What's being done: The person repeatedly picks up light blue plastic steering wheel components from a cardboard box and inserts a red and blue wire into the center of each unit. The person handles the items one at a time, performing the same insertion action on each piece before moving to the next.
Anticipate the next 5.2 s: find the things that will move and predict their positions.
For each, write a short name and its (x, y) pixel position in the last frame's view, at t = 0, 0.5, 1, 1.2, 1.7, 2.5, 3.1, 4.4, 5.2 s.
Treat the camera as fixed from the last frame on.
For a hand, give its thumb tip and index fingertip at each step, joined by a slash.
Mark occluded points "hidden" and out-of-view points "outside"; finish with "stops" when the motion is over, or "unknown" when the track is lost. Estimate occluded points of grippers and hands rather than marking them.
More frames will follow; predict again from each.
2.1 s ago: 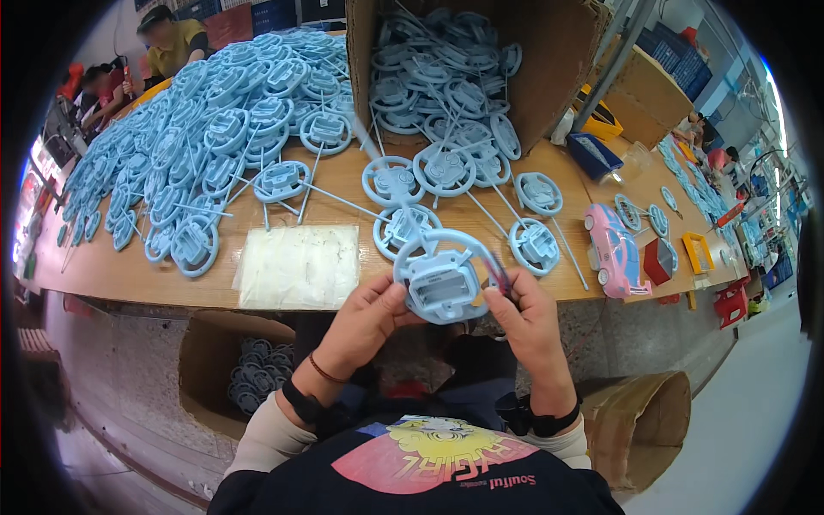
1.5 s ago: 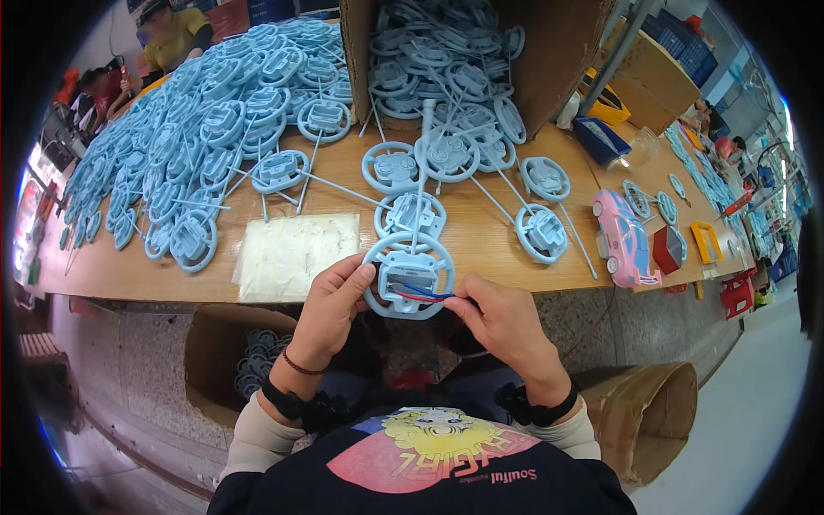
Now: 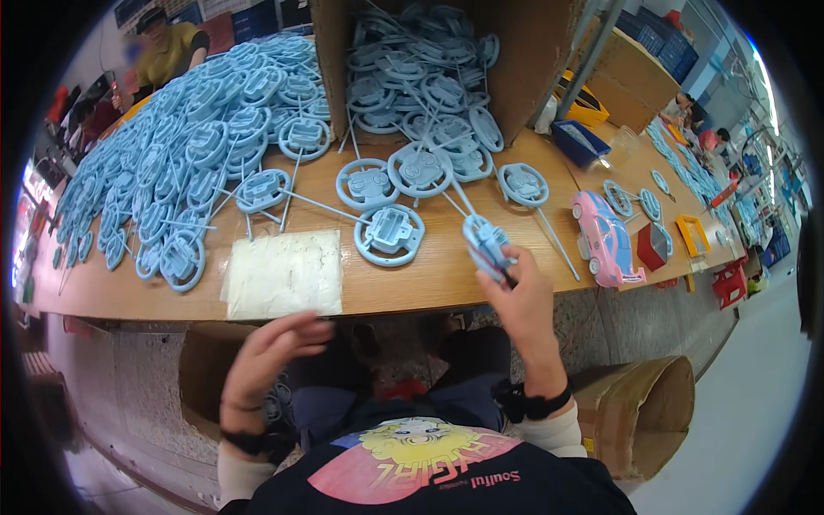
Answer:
red and blue wire leads: (496, 264) (402, 315) (401, 315) (399, 314) (404, 316) (427, 292) (439, 253) (427, 281) (388, 325)
light blue toy steering wheel: (488, 248) (375, 286) (376, 296) (376, 293) (388, 300) (220, 395) hidden hidden hidden
light blue toy steering wheel: (420, 169) (420, 169) (420, 169) (420, 169) (420, 169) (420, 169) (420, 169) (418, 260) (245, 352)
left hand: (295, 339)/(312, 315) (359, 294)/(363, 274) (344, 291)/(359, 269) (344, 288)/(354, 268) (352, 290)/(371, 280) (214, 388)/(215, 370) (392, 206)/(394, 171) (380, 247)/(391, 240) (215, 334)/(233, 322)
right hand: (480, 277)/(500, 251) (428, 327)/(436, 312) (427, 321)/(442, 317) (427, 320)/(442, 315) (431, 323)/(442, 316) (439, 307)/(443, 305) (452, 270)/(455, 276) (455, 291)/(466, 289) (418, 330)/(428, 325)

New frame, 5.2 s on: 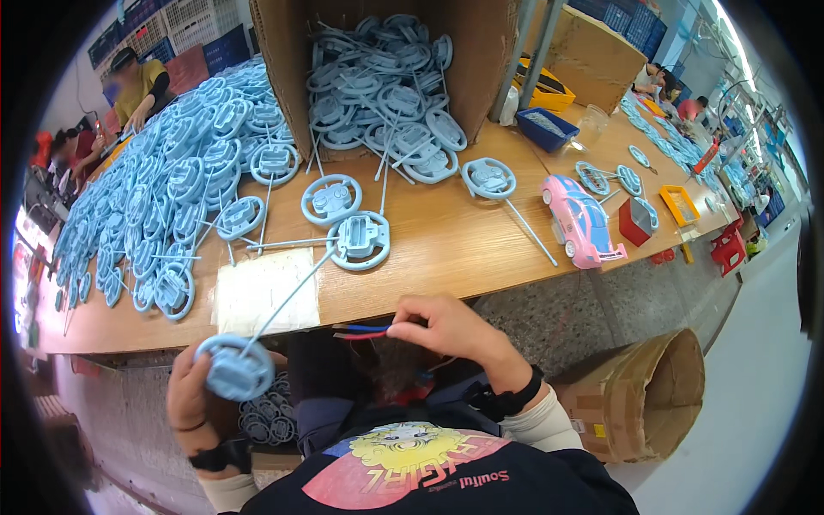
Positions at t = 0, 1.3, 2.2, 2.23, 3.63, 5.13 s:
red and blue wire leads: (364, 331) (332, 337) (365, 273) (356, 283) (364, 329) (378, 333)
light blue toy steering wheel: (234, 367) (255, 372) hidden hidden hidden hidden
light blue toy steering wheel: (359, 239) (359, 239) (356, 258) (354, 267) (344, 315) hidden
left hand: (207, 353)/(224, 341) (230, 367)/(247, 358) (350, 333)/(377, 336) (347, 331)/(375, 335) (319, 315)/(329, 300) (367, 210)/(339, 177)
right hand: (394, 333)/(404, 327) (366, 340)/(369, 326) (365, 284)/(368, 265) (363, 294)/(366, 275) (391, 331)/(404, 323) (404, 341)/(412, 334)

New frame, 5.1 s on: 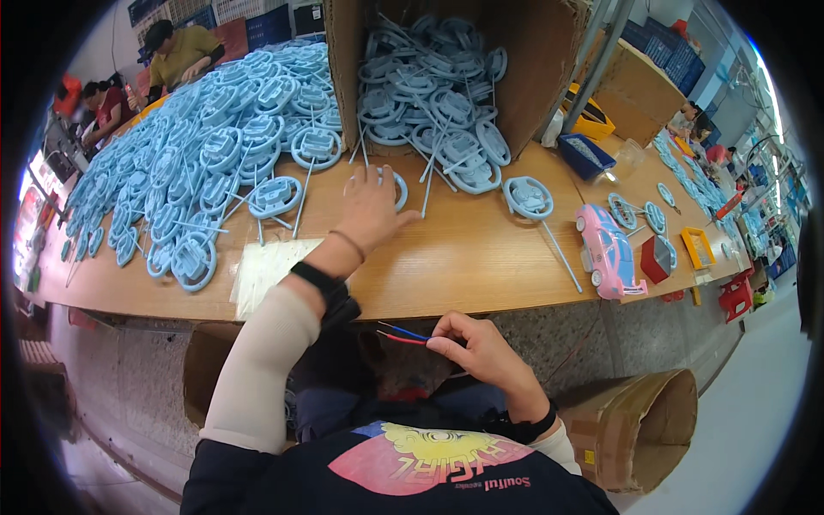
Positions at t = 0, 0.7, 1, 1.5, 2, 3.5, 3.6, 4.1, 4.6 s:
red and blue wire leads: (406, 335) (391, 308) (402, 309) (399, 321) (534, 248) (424, 299) (421, 302) (412, 315) (459, 281)
light blue toy steering wheel: (382, 191) (368, 287) (393, 290) (391, 299) (209, 384) hidden hidden hidden hidden
light blue toy steering wheel: (528, 197) (528, 197) (528, 197) (528, 197) (528, 197) (407, 278) (409, 283) (396, 292) (228, 406)
left hand: (408, 209)/(385, 172) (338, 272)/(342, 260) (356, 282)/(367, 273) (350, 282)/(385, 284) (206, 380)/(208, 360) (376, 266)/(386, 260) (379, 269)/(391, 263) (363, 277)/(395, 278) (223, 395)/(224, 381)
right hand: (431, 346)/(438, 340) (415, 317)/(430, 314) (425, 320)/(441, 316) (423, 331)/(437, 327) (524, 262)/(534, 256) (452, 313)/(457, 305) (450, 314)/(457, 306) (437, 328)/(445, 321) (475, 297)/(474, 295)

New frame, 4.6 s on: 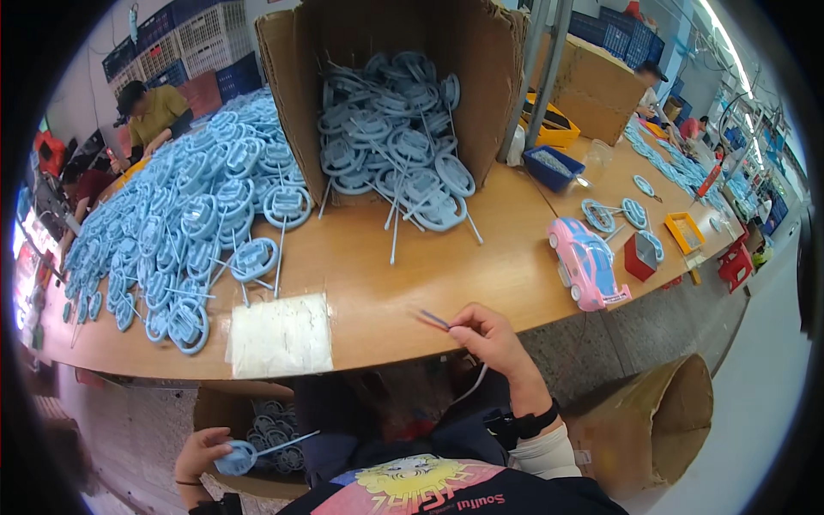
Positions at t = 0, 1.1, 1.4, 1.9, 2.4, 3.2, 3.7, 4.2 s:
red and blue wire leads: (433, 319) (435, 298) (443, 292) (451, 285) (462, 279) (405, 403) (412, 359) (400, 374)
light blue toy steering wheel: hidden (403, 238) (383, 261) (401, 278) (420, 287) (414, 335) (383, 339) (386, 356)
light blue toy steering wheel: hidden (359, 256) (336, 266) (343, 248) stops
light blue toy steering wheel: hidden (437, 211) (422, 238) stops
light blue toy steering wheel: hidden (334, 219) (312, 228) stops
light blue toy steering wheel: hidden (374, 178) (367, 197) (375, 204) stops
light blue toy steering wheel: hidden (437, 179) (430, 204) (437, 205) stops
left hand: (231, 448)/(231, 434) (423, 235)/(426, 205) (399, 257)/(410, 228) (392, 315)/(388, 266) (401, 317)/(417, 297) (406, 349)/(417, 330) (351, 343)/(362, 328) (349, 355)/(362, 341)
right hand: (450, 333)/(450, 330) (452, 315)/(451, 312) (457, 309)/(456, 309) (460, 303)/(458, 306) (457, 304)/(455, 308) (414, 391)/(418, 372) (443, 366)/(452, 358) (429, 379)/(441, 369)

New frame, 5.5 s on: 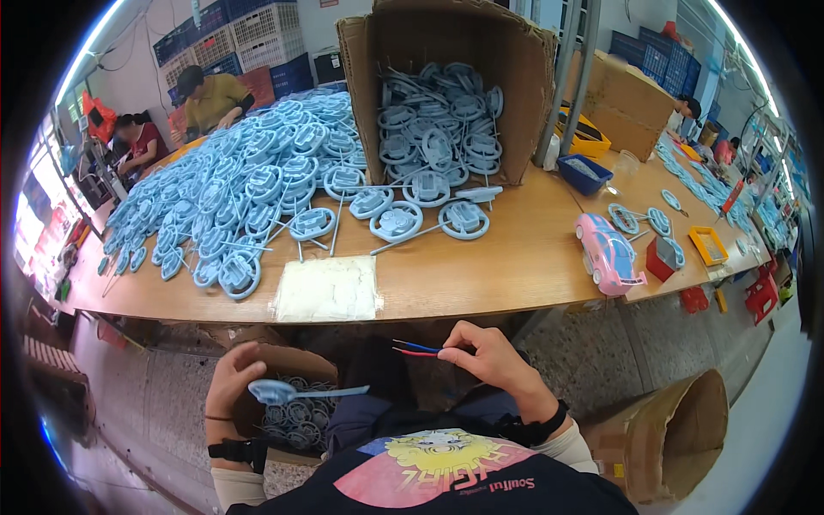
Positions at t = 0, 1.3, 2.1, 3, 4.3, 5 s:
red and blue wire leads: (417, 349) (455, 280) (491, 277) (432, 306) (468, 247) (472, 239)
light blue toy steering wheel: (395, 221) (403, 239) stops
light blue toy steering wheel: (371, 202) (433, 208) (383, 206) stops
light blue toy steering wheel: (426, 188) (429, 310) (451, 310) (425, 302) (282, 360) hidden
left hand: (264, 359)/(264, 342) (415, 269)/(414, 238) (348, 260)/(375, 253) (395, 291)/(406, 283) (264, 346)/(272, 344) (436, 273)/(443, 266)
right hand: (442, 358)/(450, 350) (452, 298)/(449, 310) (483, 304)/(470, 303) (455, 312)/(465, 306) (479, 262)/(486, 250) (461, 248)/(483, 237)

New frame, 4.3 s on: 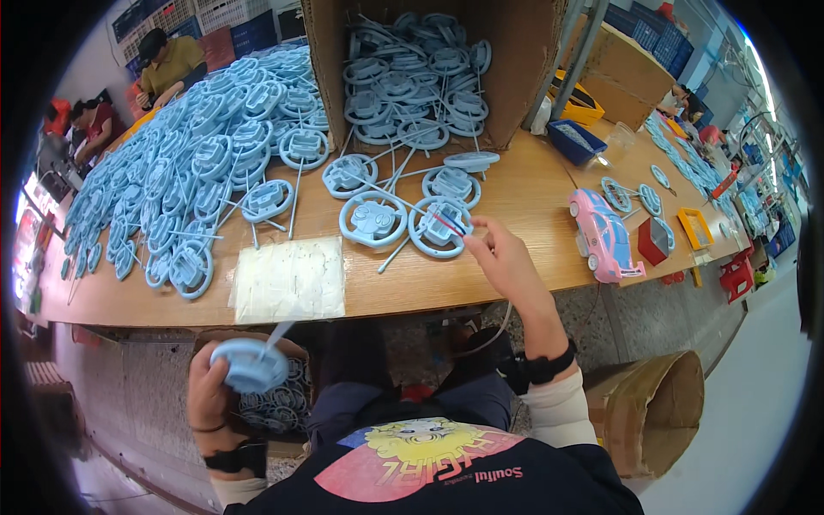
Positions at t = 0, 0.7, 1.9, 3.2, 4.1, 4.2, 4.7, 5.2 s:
red and blue wire leads: (452, 225) (457, 217) (408, 297) (384, 296) (358, 328) (383, 315) (354, 315) (383, 290)
light blue toy steering wheel: (439, 227) (440, 224) (401, 277) (368, 280) (291, 328) (259, 346) hidden hidden
left hand: (225, 359)/(235, 353) (416, 262)/(423, 249) (361, 276)/(389, 267) (335, 275)/(358, 262) (287, 323)/(295, 299) (255, 339)/(260, 321) (308, 336)/(329, 313) (381, 280)/(406, 270)
right hand: (466, 244)/(472, 228) (445, 230)/(469, 213) (437, 305)/(450, 292) (412, 305)/(426, 295) (395, 330)/(403, 321) (407, 321)/(415, 314) (381, 327)/(390, 321) (407, 301)/(416, 302)

